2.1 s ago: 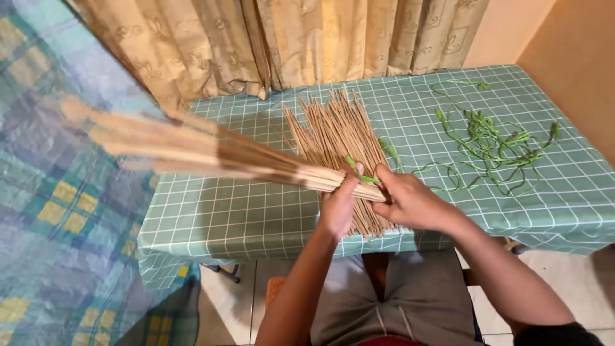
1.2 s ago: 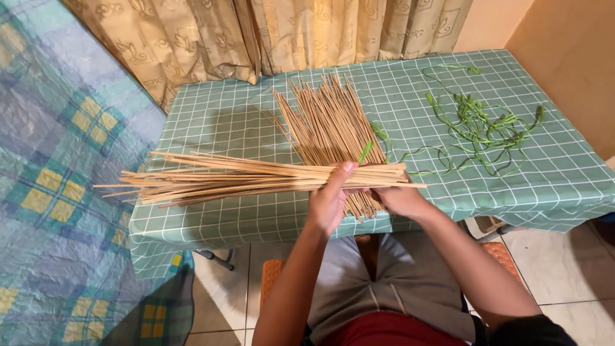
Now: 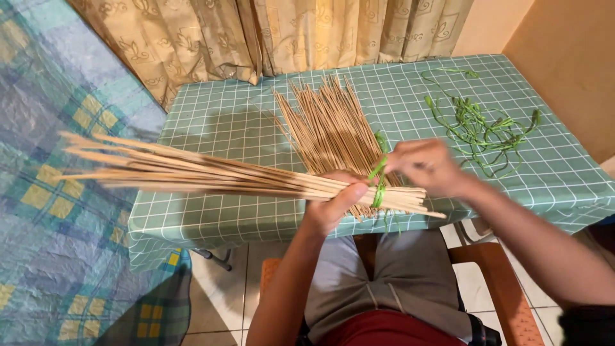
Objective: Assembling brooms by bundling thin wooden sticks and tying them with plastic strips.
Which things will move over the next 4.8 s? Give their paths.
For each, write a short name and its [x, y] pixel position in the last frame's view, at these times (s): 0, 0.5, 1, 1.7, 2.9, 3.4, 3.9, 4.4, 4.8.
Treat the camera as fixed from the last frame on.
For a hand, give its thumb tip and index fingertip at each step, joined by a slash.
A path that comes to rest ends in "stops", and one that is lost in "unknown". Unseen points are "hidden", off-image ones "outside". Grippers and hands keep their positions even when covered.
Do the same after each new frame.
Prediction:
thick bundle of wooden sticks: [252, 181] [272, 176] [260, 182] [216, 180] [243, 165] [275, 146] [270, 159] [244, 166] [275, 171]
green plastic strip: [379, 190] [368, 192] [378, 194] [366, 199] [348, 188] [353, 195] [360, 185] [351, 159] [369, 186]
left hand: [368, 190]/[369, 187] [355, 182]/[362, 194] [367, 185]/[373, 186] [360, 194]/[363, 192] [338, 177]/[342, 182] [344, 177]/[344, 182] [353, 171]/[358, 177] [338, 151]/[341, 151] [355, 174]/[357, 175]
right hand: [394, 164]/[386, 172] [375, 190]/[372, 187] [373, 221]/[368, 209] [380, 200]/[373, 203] [409, 174]/[400, 173] [402, 139]/[396, 144] [442, 99]/[434, 102] [348, 219]/[348, 224] [364, 165]/[360, 171]

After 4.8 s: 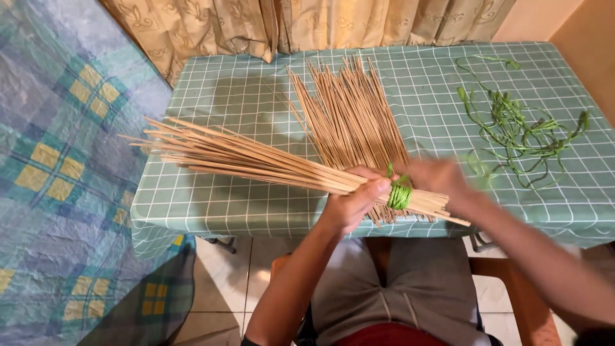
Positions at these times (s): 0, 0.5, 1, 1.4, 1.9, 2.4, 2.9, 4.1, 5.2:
thick bundle of wooden sticks: [293, 172] [282, 172] [281, 184] [249, 187] [248, 186] [249, 182] [224, 197] [236, 167] [247, 151]
green plastic strip: [399, 195] [388, 211] [391, 211] [368, 189] [370, 183] [366, 181] [363, 190] [371, 205] [366, 209]
left hand: [386, 182]/[386, 183] [378, 198]/[379, 199] [379, 204]/[380, 204] [359, 178]/[359, 177] [360, 178]/[359, 176] [362, 179]/[354, 174] [372, 186]/[366, 175] [378, 194]/[376, 189] [362, 189]/[362, 195]
right hand: [394, 169]/[388, 176] [400, 213]/[393, 202] [404, 198]/[391, 193] [397, 194]/[393, 204] [395, 180]/[385, 177] [376, 185]/[381, 180] [374, 187]/[386, 174] [380, 195]/[383, 185] [382, 204]/[386, 211]

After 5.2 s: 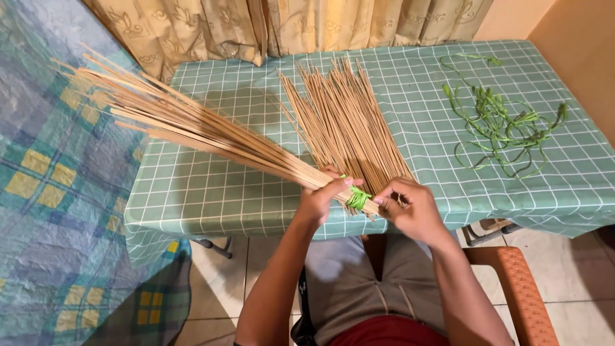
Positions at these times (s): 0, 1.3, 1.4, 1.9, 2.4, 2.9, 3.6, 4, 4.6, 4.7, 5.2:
thick bundle of wooden sticks: [240, 147] [428, 98] [435, 105] [434, 120] stops
green plastic strip: [357, 199] [458, 181] [463, 175] [465, 175] stops
thin bunch of wooden sticks: hidden hidden hidden hidden [394, 129] [399, 119] [288, 180] [275, 191] [297, 144] [295, 122] [325, 115]
left hand: [354, 183]/[354, 189] [355, 179]/[348, 173] [350, 177]/[344, 175] [341, 180]/[339, 177] [340, 183]/[339, 179] [339, 181]/[339, 178] [350, 174]/[355, 180] [328, 163]/[334, 173] [348, 172]/[350, 176] [343, 171]/[350, 179] [330, 166]/[351, 175]
right hand: [375, 198]/[378, 204] [442, 176]/[450, 148] [455, 175]/[457, 151] [441, 157]/[446, 150] [420, 172]/[422, 176] [428, 160]/[430, 159] [358, 191]/[358, 191] [371, 178]/[376, 172] [362, 192]/[360, 192] [360, 200]/[355, 202] [408, 188]/[414, 185]

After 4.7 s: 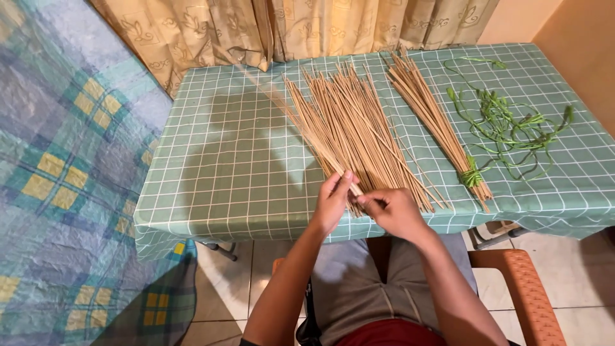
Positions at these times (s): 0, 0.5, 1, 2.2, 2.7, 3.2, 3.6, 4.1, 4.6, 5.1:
thin bunch of wooden sticks: [300, 125] [330, 118] [329, 121] [324, 114] [329, 115] [332, 115] [315, 113] [332, 115] [339, 117] [339, 123]
left hand: [347, 173]/[354, 181] [335, 168]/[355, 177] [340, 171]/[358, 172] [330, 168]/[348, 174] [333, 169]/[349, 176] [337, 169]/[352, 175] [334, 168]/[346, 179] [334, 169]/[356, 182] [341, 175]/[356, 182] [338, 174]/[358, 176]
right hand: [364, 202]/[359, 203] [412, 190]/[418, 188] [417, 175]/[412, 172] [372, 195]/[376, 196] [394, 189]/[397, 189] [423, 170]/[422, 169] [348, 213]/[348, 213] [357, 224]/[368, 217] [399, 191]/[400, 193] [425, 176]/[426, 180]

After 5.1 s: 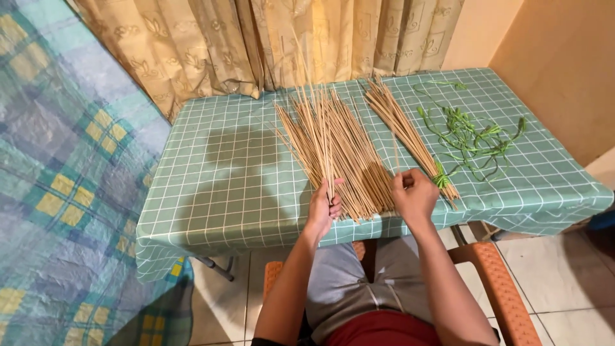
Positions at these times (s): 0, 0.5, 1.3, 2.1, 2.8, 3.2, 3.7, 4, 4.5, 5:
thin bunch of wooden sticks: [321, 135] [318, 130] [316, 128] [309, 126] [311, 127] [317, 124] [314, 125] [313, 125] [311, 127] [315, 124]
right hand: [398, 177]/[400, 180] [336, 218]/[340, 214] [356, 202]/[361, 204] [409, 177]/[412, 171] [372, 194]/[372, 192] [379, 203]/[384, 201] [397, 188]/[396, 185] [368, 201]/[369, 178] [342, 228]/[347, 218] [341, 219]/[346, 214]

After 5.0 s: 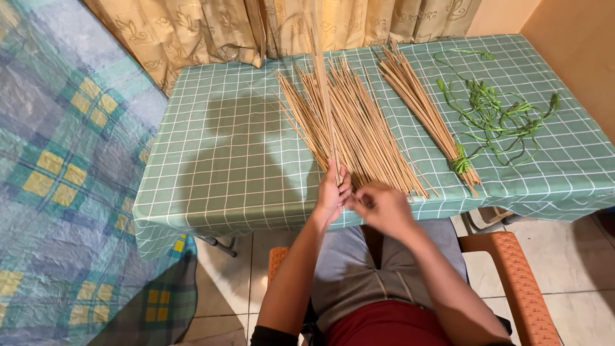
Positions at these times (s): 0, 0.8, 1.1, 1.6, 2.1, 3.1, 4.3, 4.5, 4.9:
thin bunch of wooden sticks: [324, 100] [323, 105] [324, 100] [322, 102] [321, 102] [337, 113] [333, 104] [327, 103] [327, 104]
left hand: [329, 158]/[344, 174] [327, 160]/[344, 174] [345, 159]/[350, 175] [320, 159]/[342, 178] [328, 160]/[346, 176] [327, 158]/[348, 175] [348, 161]/[347, 175] [341, 162]/[349, 185] [332, 161]/[347, 178]
right hand: [349, 205]/[355, 200] [418, 169]/[418, 153] [343, 207]/[345, 198] [384, 189]/[392, 184] [409, 169]/[411, 173] [360, 197]/[367, 194] [356, 205]/[351, 198] [349, 207]/[349, 203] [393, 188]/[400, 187]

